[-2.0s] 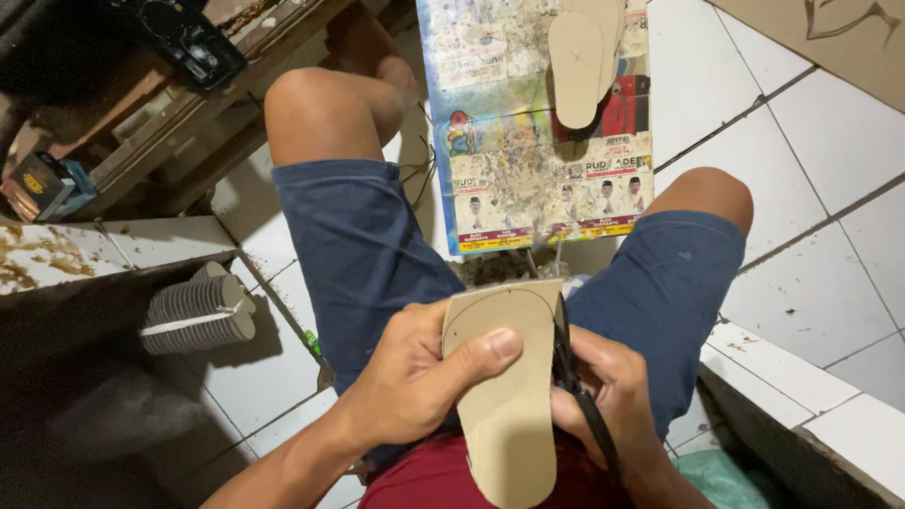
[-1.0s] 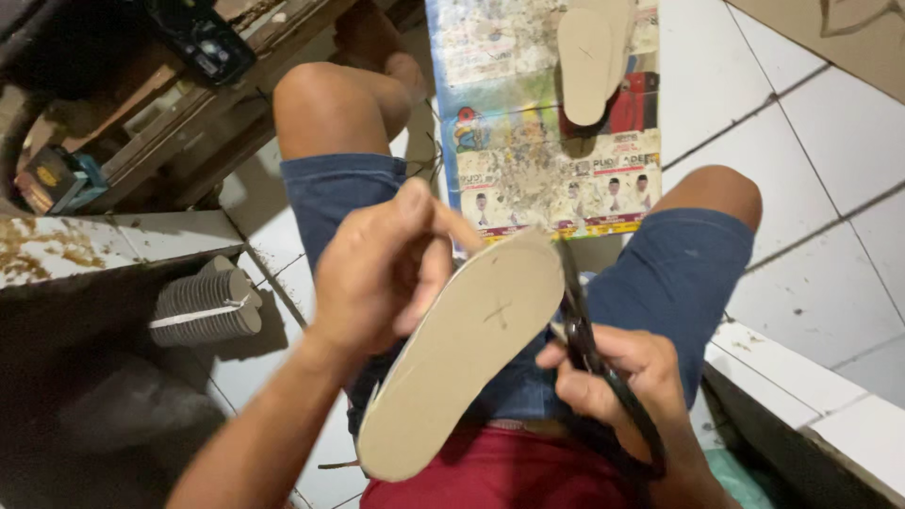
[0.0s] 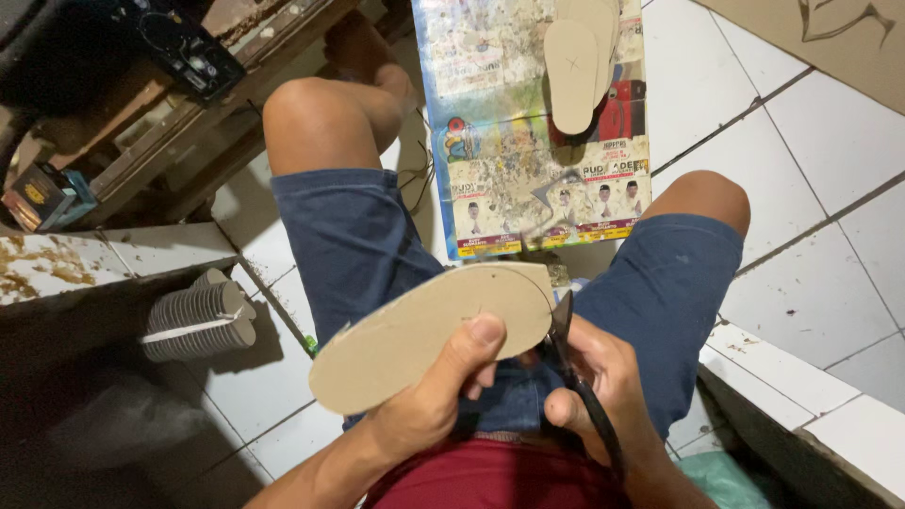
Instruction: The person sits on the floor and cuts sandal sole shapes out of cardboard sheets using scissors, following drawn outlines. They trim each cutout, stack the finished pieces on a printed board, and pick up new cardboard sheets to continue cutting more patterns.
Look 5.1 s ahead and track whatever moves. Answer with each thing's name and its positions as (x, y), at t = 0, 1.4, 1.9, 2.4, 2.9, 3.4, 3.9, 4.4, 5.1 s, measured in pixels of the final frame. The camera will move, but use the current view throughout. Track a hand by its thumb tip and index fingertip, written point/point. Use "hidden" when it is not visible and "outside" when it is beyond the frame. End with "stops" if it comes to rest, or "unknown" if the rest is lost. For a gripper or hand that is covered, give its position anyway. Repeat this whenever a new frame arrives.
black scissors: (571, 370) (560, 368) (556, 368) (558, 366) (563, 368) (603, 318) (599, 301) (580, 324) (580, 333)
tan and grey sole cutout: (428, 336) (417, 321) (418, 314) (418, 304) (418, 302) (508, 318) (527, 293) stops
thin curled trimming strip: hidden (496, 212) (499, 216) (479, 228) (493, 225) (472, 214) stops
left hand: (484, 317)/(498, 343) (479, 341)/(490, 340) (480, 342)/(470, 355) (472, 340)/(470, 348) (465, 341)/(463, 341) (498, 292)/(516, 230) (506, 313)/(524, 285) (514, 308)/(532, 286) (512, 305)/(529, 283)
right hand: (567, 414)/(526, 349) (559, 426)/(530, 363) (552, 430)/(531, 369) (548, 437)/(550, 385) (545, 434)/(565, 395) (569, 363)/(547, 341) (563, 328)/(555, 331) (539, 337)/(543, 307) (556, 330)/(558, 328)

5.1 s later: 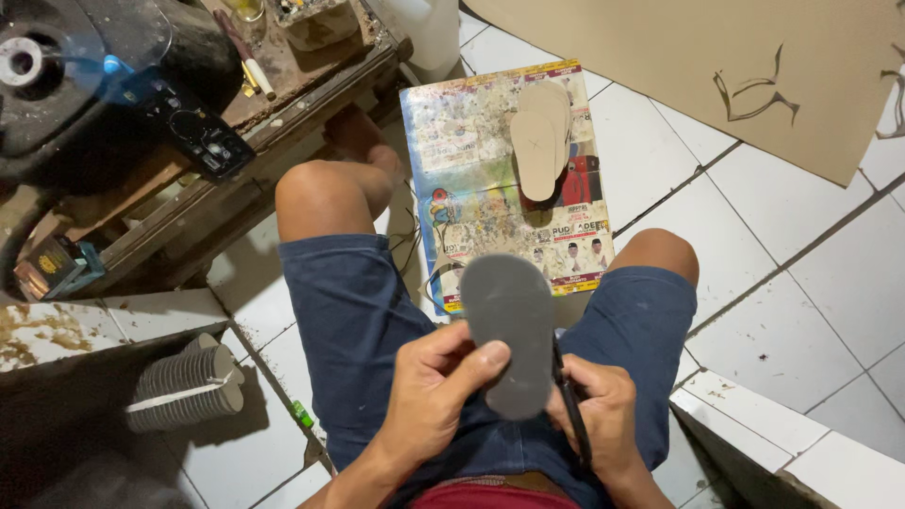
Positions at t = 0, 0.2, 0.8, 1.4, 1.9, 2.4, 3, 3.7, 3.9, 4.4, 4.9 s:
black scissors: (563, 379) (576, 369) (577, 414) (586, 359) (566, 349) (542, 357) (538, 358) (594, 344) (568, 353) (558, 348) (568, 371)
tan and grey sole cutout: (509, 332) (459, 356) (458, 381) (444, 309) (501, 351) (485, 341) (492, 353) (532, 341) (555, 382) (489, 329) (505, 347)
left hand: (495, 349)/(510, 329) (446, 367)/(474, 359) (477, 395)/(492, 398) (436, 335)/(448, 302) (478, 363)/(498, 350) (475, 340)/(485, 329) (479, 342)/(489, 315) (493, 370)/(476, 305) (527, 398)/(517, 300) (496, 352)/(487, 318) (459, 303)/(472, 301)
right hand: (539, 377)/(542, 375) (561, 394)/(548, 385) (570, 484)/(580, 427) (561, 379)/(553, 373) (548, 365)/(544, 381) (520, 370)/(515, 371) (517, 366)/(514, 371) (560, 375)/(544, 364) (562, 390)/(544, 371) (551, 365)/(528, 372) (532, 392)/(533, 383)

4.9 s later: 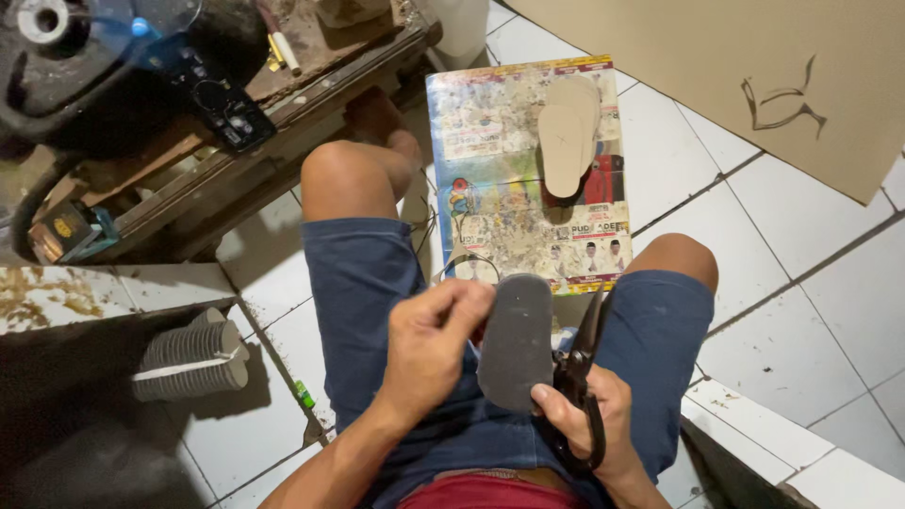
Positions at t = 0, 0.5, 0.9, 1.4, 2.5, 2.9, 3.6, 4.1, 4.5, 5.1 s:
black scissors: (577, 370) (584, 373) (605, 367) (587, 383) (572, 397) (572, 383) (556, 375) (571, 367) (625, 349) (586, 261)
tan and grey sole cutout: (516, 342) (524, 336) (535, 362) (518, 363) (523, 363) (523, 359) (494, 357) (502, 381) (519, 336) (559, 164)
left hand: (475, 295)/(488, 294) (494, 302)/(501, 299) (484, 292)/(500, 302) (454, 275)/(450, 302) (512, 350)/(518, 307) (513, 342)/(520, 311) (456, 305)/(464, 281) (455, 342)/(464, 339) (430, 313)/(441, 301) (472, 278)/(463, 274)
right hand: (540, 389)/(540, 380) (543, 386)/(558, 385) (572, 405)/(555, 383) (555, 408)/(557, 402) (538, 393)/(553, 369) (547, 382)/(557, 377) (523, 399)/(525, 390) (540, 391)/(545, 384) (580, 348)/(587, 347) (550, 247)/(556, 272)

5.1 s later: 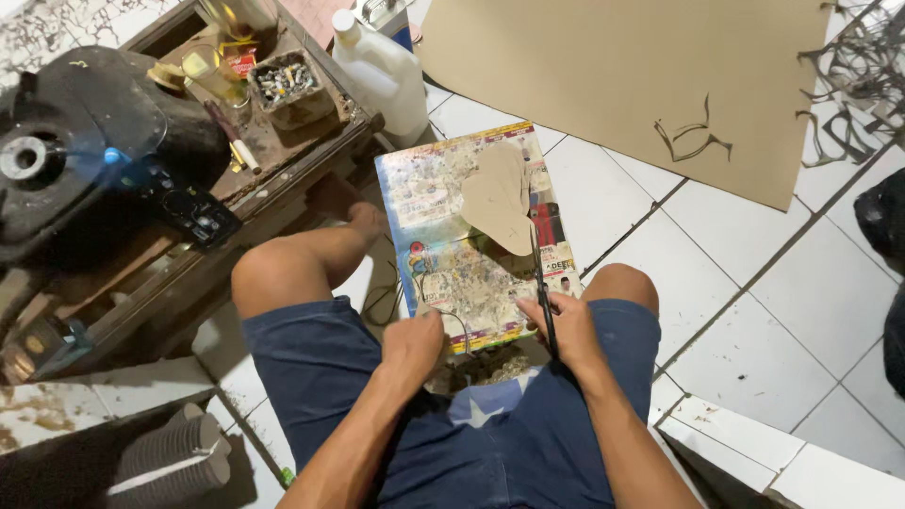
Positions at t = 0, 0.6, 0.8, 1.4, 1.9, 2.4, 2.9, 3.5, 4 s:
black scissors: (544, 300) (530, 287) (549, 275) (675, 314) (659, 292) (680, 300) (543, 340) (388, 290) (443, 293)
left hand: (445, 332)/(436, 329) (426, 297)/(416, 298) (433, 332)/(407, 325) (535, 275)/(535, 263) (513, 337)/(528, 309) (517, 339)/(508, 328) (540, 309)/(562, 323) (400, 272)/(382, 316) (474, 256)/(454, 291)
right hand: (509, 291)/(520, 314) (501, 270)/(508, 292) (523, 258)/(524, 282) (674, 281)/(651, 284) (648, 260)/(628, 266) (660, 277)/(642, 288) (520, 347)/(530, 336) (548, 391)/(551, 383) (521, 329)/(518, 310)

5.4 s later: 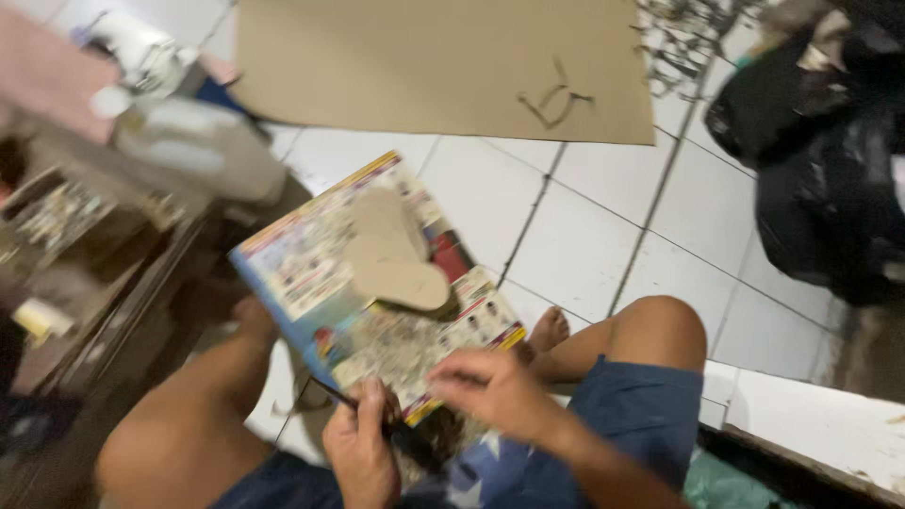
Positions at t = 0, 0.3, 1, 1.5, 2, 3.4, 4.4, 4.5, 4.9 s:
black scissors: (361, 413) (430, 449) (483, 398) (511, 372) (522, 408) (415, 468) (402, 451) (402, 439) (404, 422)
dark forked offcut scrap: (301, 400) (301, 400) (301, 400) outside (646, 135) hidden hidden hidden hidden
left hand: (375, 384)/(391, 405) (379, 432)/(379, 420) (295, 386)/(287, 374) (224, 496)/(216, 497) (441, 269)/(399, 197) (385, 480)/(405, 440) outside outside outside
right hand: (438, 391)/(434, 377) (446, 431)/(434, 414) unknown

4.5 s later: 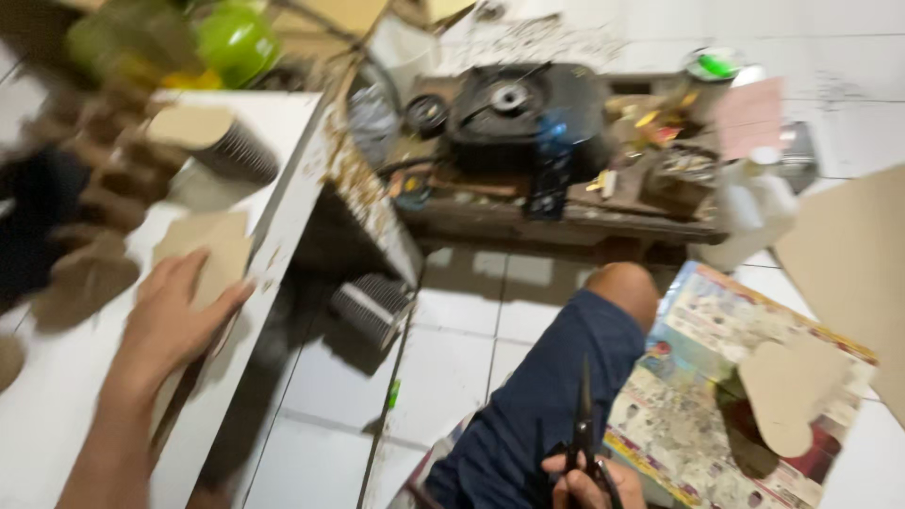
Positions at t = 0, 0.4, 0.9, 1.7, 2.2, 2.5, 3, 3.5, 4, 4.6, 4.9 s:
black scissors: (584, 441) (585, 441) outside outside outside outside outside outside outside outside outside
cardboard sheet with two sole outlines: (201, 269) (322, 276) outside (737, 361) (734, 372) (731, 375) (720, 430) (708, 432) (733, 456) (722, 471) (713, 491)
left hand: (255, 283)/(208, 247) (349, 325)/(318, 265) (631, 468)/(614, 471) (654, 423)/(655, 451) (649, 432)/(645, 462) (650, 440)/(644, 468) (649, 466)/(641, 496) (638, 465)/(631, 498) (666, 453)/(667, 471) (650, 450)/(637, 484) (645, 459)/(635, 491)
right hand: (560, 455)/(547, 453) (549, 452)/(546, 447) outside outside/(618, 487) outside outside outside outside outside outside outside

